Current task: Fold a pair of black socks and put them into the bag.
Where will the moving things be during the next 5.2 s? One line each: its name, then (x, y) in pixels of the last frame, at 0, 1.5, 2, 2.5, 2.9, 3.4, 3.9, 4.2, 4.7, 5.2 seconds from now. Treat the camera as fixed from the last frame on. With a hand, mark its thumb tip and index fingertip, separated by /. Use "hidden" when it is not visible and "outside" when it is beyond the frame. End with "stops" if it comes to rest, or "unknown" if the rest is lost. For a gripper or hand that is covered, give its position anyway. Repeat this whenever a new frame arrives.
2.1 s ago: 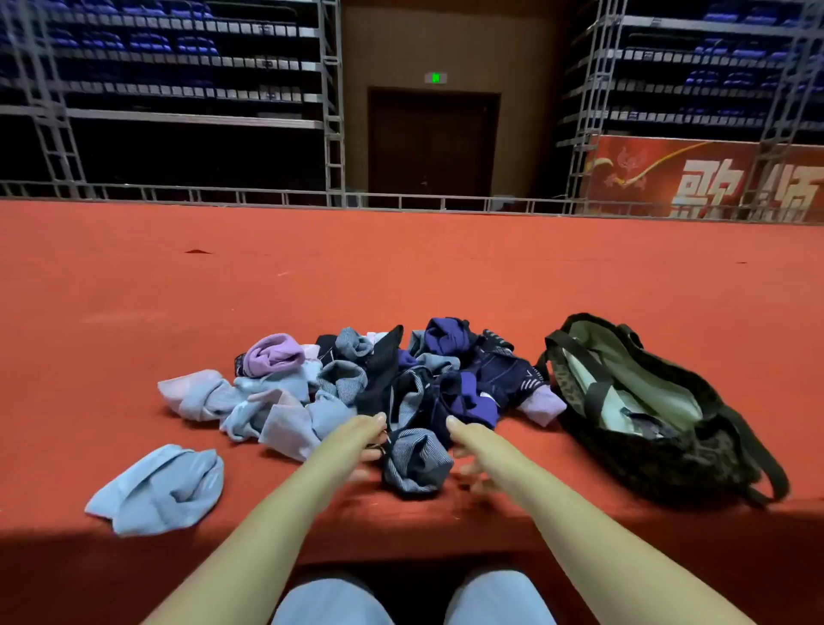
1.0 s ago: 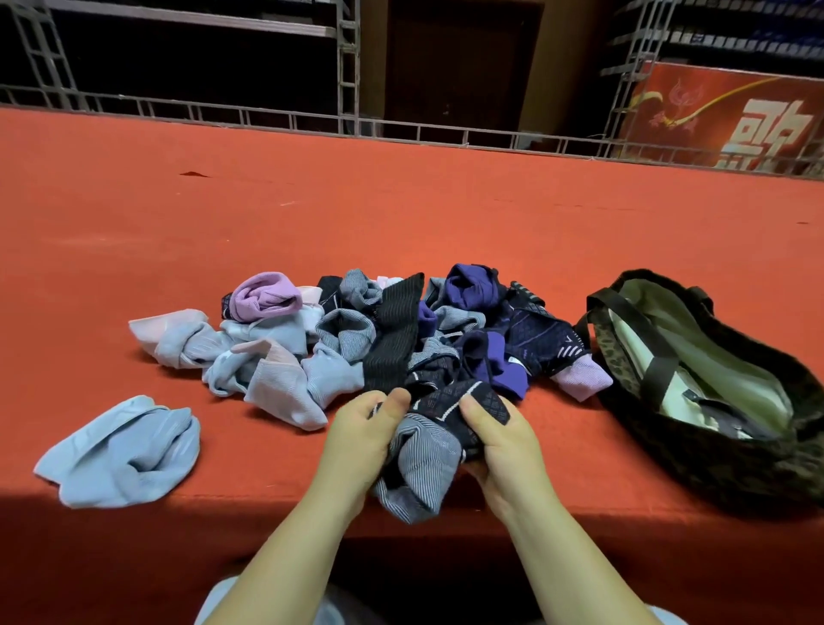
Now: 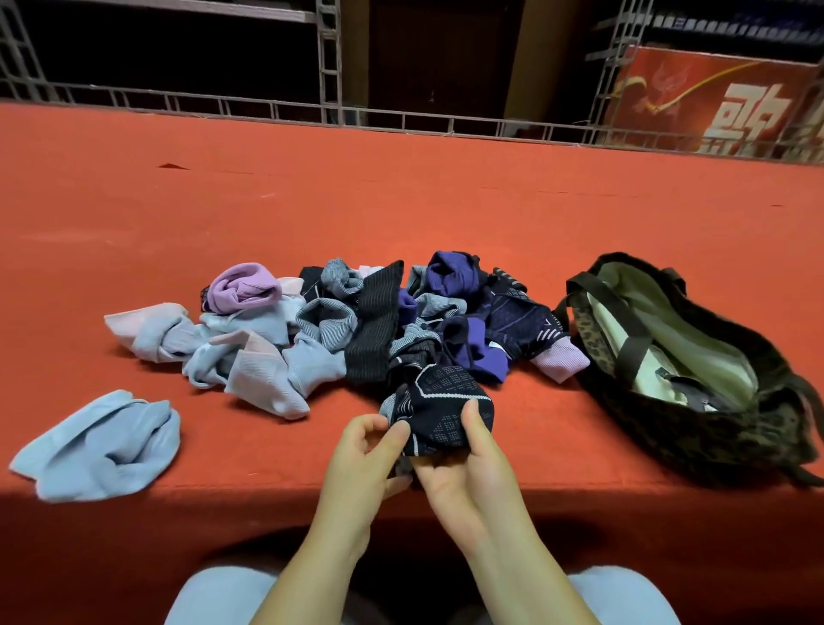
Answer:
black sock with white line pattern: (438, 412) (427, 451) (432, 441) (433, 437) (431, 433) (438, 437) (511, 412) (492, 409) (548, 372) (540, 428)
left hand: (403, 424)/(400, 427) (338, 432)/(340, 442) (348, 437)/(364, 422) (355, 422)/(362, 408) (353, 407)/(346, 432) (369, 401)/(354, 377) (504, 375)/(512, 360) (472, 356)/(481, 348) (514, 348)/(496, 283) (508, 434)/(498, 415)
right hand: (462, 398)/(422, 387) (499, 428)/(508, 451) (521, 426)/(531, 443) (513, 409)/(495, 407) (507, 402)/(497, 397) (513, 380)/(511, 390) (556, 292)/(537, 296) (567, 386)/(512, 402) (587, 343)/(614, 306) (572, 450)/(581, 432)

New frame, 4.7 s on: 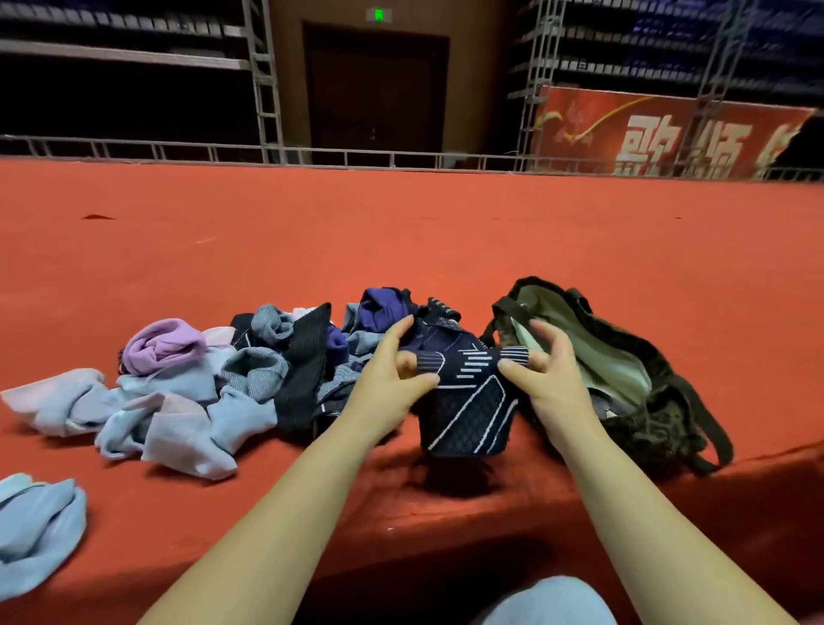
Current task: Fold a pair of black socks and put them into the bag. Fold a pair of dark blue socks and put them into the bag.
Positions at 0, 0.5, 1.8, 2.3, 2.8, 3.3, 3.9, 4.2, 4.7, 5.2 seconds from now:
black sock with white line pattern: (467, 397) (464, 452) (456, 469) (552, 342) (583, 365) (576, 349) (573, 343) (570, 353) stops
black sock with white line pattern: (337, 393) (337, 393) (337, 393) (337, 393) (337, 393) (337, 393) (337, 393) (337, 393) (337, 393) (354, 413)
left hand: (434, 377)/(414, 317) (435, 462)/(423, 445) (437, 455)/(411, 458) (536, 327)/(541, 327) (558, 346)/(552, 352) (560, 334)/(547, 331) (568, 336)/(565, 345) (543, 333)/(541, 341) (382, 368)/(384, 376) (352, 426)/(347, 427)
right hand: (500, 365)/(520, 329) (497, 469)/(501, 451) (470, 447)/(501, 458) (565, 321)/(562, 327) (594, 342)/(599, 361) (578, 329)/(578, 345) (579, 337)/(596, 348) (559, 329)/(565, 335) (416, 380)/(424, 392) (363, 387)/(370, 385)

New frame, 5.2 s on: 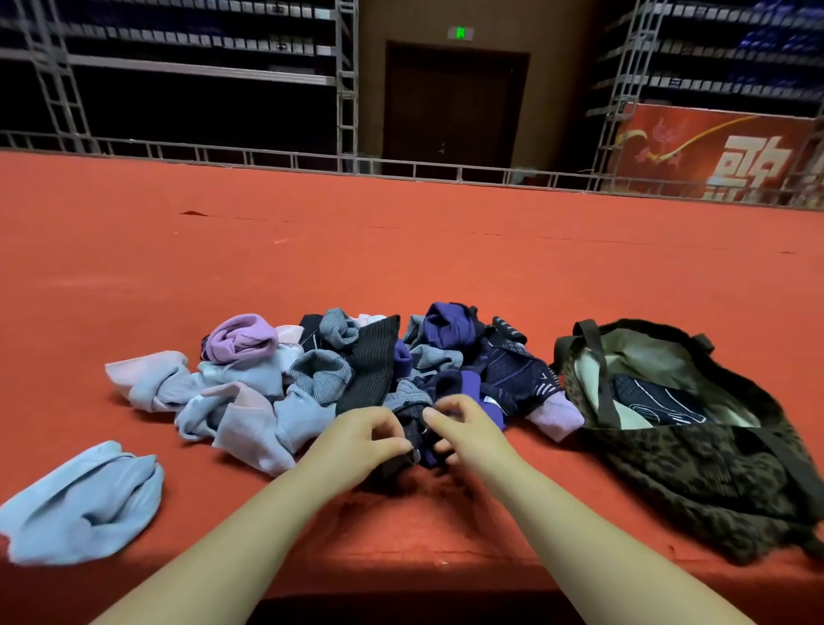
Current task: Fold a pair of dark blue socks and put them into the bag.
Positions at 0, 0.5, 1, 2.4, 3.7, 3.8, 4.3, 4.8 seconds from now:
black sock with white line pattern: (409, 432) (411, 442) (403, 434) (409, 514) (420, 480) (422, 469) (427, 461) (464, 495)
left hand: (408, 446)/(403, 448) (404, 442)/(382, 458) (381, 436)/(377, 434) (326, 447)/(330, 492) (331, 465)/(321, 488) (319, 442)/(317, 464) (347, 441)/(340, 427) (473, 487)/(477, 440)
right hand: (423, 408)/(429, 406) (417, 417)/(432, 430) (426, 434)/(421, 458) (441, 453)/(466, 438) (497, 480)/(488, 492) (518, 466)/(500, 468) (505, 451)/(515, 456) (494, 404)/(512, 365)

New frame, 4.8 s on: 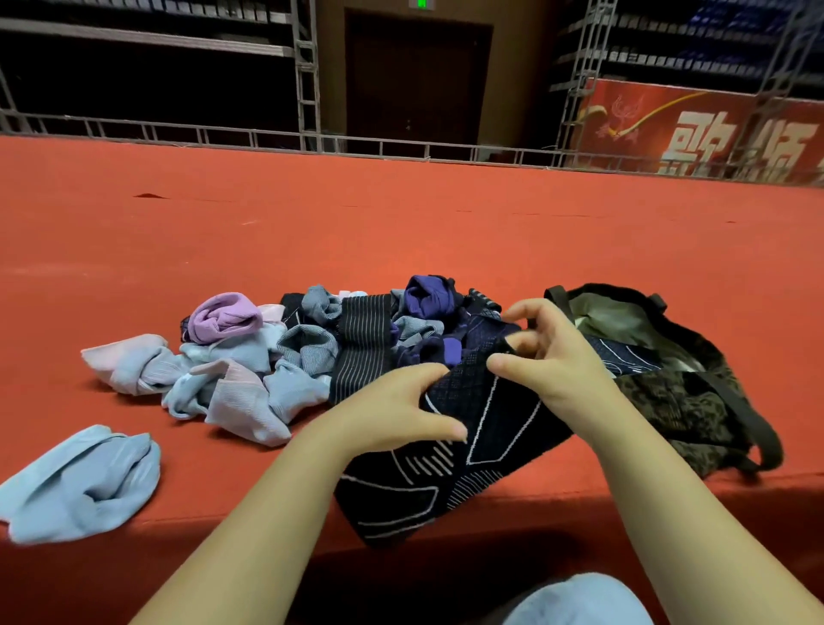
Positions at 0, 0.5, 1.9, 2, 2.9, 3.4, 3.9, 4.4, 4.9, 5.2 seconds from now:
black sock with white line pattern: (457, 445) (455, 416) (499, 464) (497, 458) (486, 457) (495, 454) (494, 459) (565, 368) (635, 385) (630, 394)
left hand: (468, 430)/(469, 391) (450, 357)/(447, 331) unknown
right hand: (484, 357)/(499, 320) (510, 354)/(496, 340) (525, 459)/(527, 448) (517, 443)/(525, 438) (523, 495)/(516, 475) (520, 439)/(531, 446) (506, 445)/(536, 456) (589, 344)/(594, 351) (651, 347)/(669, 371) (646, 357)/(648, 343)

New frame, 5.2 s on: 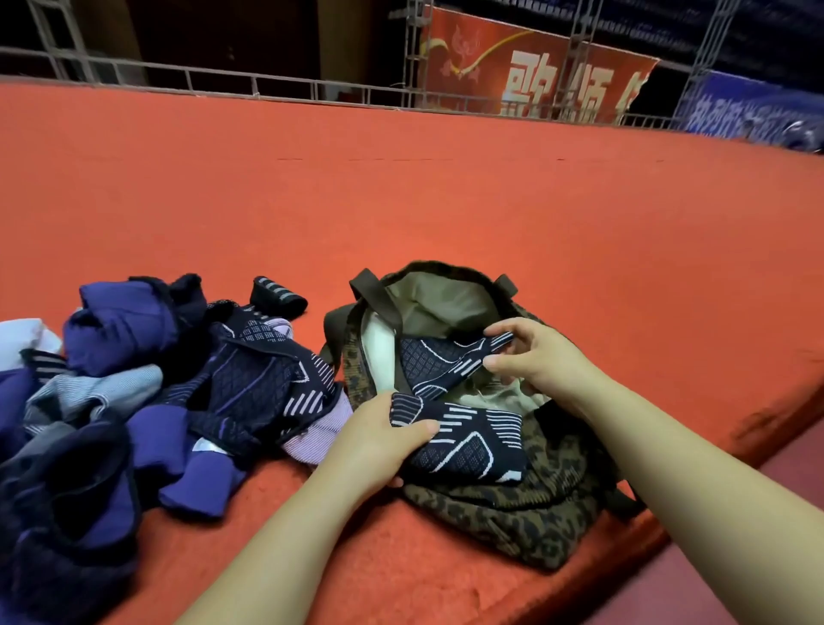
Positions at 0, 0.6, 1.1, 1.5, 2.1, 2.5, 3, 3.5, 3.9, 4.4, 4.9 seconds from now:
black sock with white line pattern: (448, 361) (445, 345) (462, 341) (462, 341) (449, 329) (444, 332) (439, 335) stops
black sock with white line pattern: (461, 441) (456, 430) (462, 388) (468, 380) (456, 368) (444, 373) (437, 379) stops
dark blue sock with purple line pattern: (64, 526) (64, 526) (64, 526) (64, 526) (64, 526) (64, 526) (64, 526) (64, 526) (66, 535) outside outside
left hand: (435, 420)/(427, 411) (426, 407)/(422, 399) (445, 378)/(433, 372) (455, 366)/(423, 317) (442, 357)/(409, 332) (432, 364)/(407, 359) (363, 417)/(352, 444) (23, 472)/(9, 498) (28, 514)/(1, 465) outside outside
right hand: (481, 362)/(483, 339) (461, 313)/(478, 326) (470, 312)/(483, 325) (481, 336)/(502, 343) (462, 317)/(485, 314) (445, 336)/(443, 328) (401, 358)/(407, 376) (164, 473)/(161, 469) outside/(20, 473) outside (112, 492)/(138, 491)

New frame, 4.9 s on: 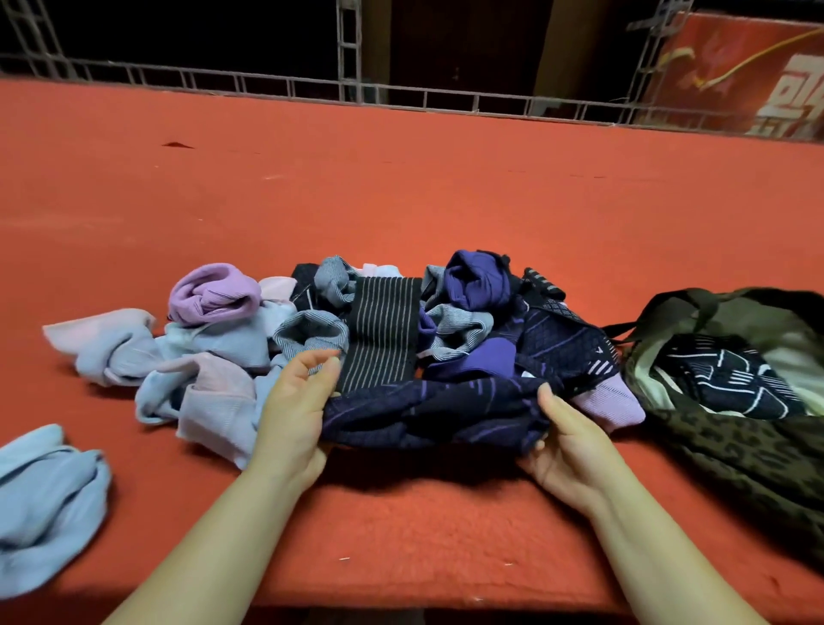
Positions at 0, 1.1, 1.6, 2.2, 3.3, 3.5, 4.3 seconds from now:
dark blue sock with purple line pattern: (435, 414) (469, 446) (472, 483) (475, 517) (461, 447) (513, 330) (495, 550)
left hand: (336, 357)/(338, 353) (389, 453)/(365, 361) (389, 458)/(355, 366) (363, 532)/(362, 450) (451, 404)/(455, 395) (468, 331)/(452, 321) (434, 538)/(416, 536)
right hand: (527, 377)/(498, 389) (557, 399)/(556, 430) (538, 482)/(570, 501) (564, 537)/(589, 495) (589, 418)/(578, 425) (623, 267)/(619, 289) (495, 469)/(515, 489)

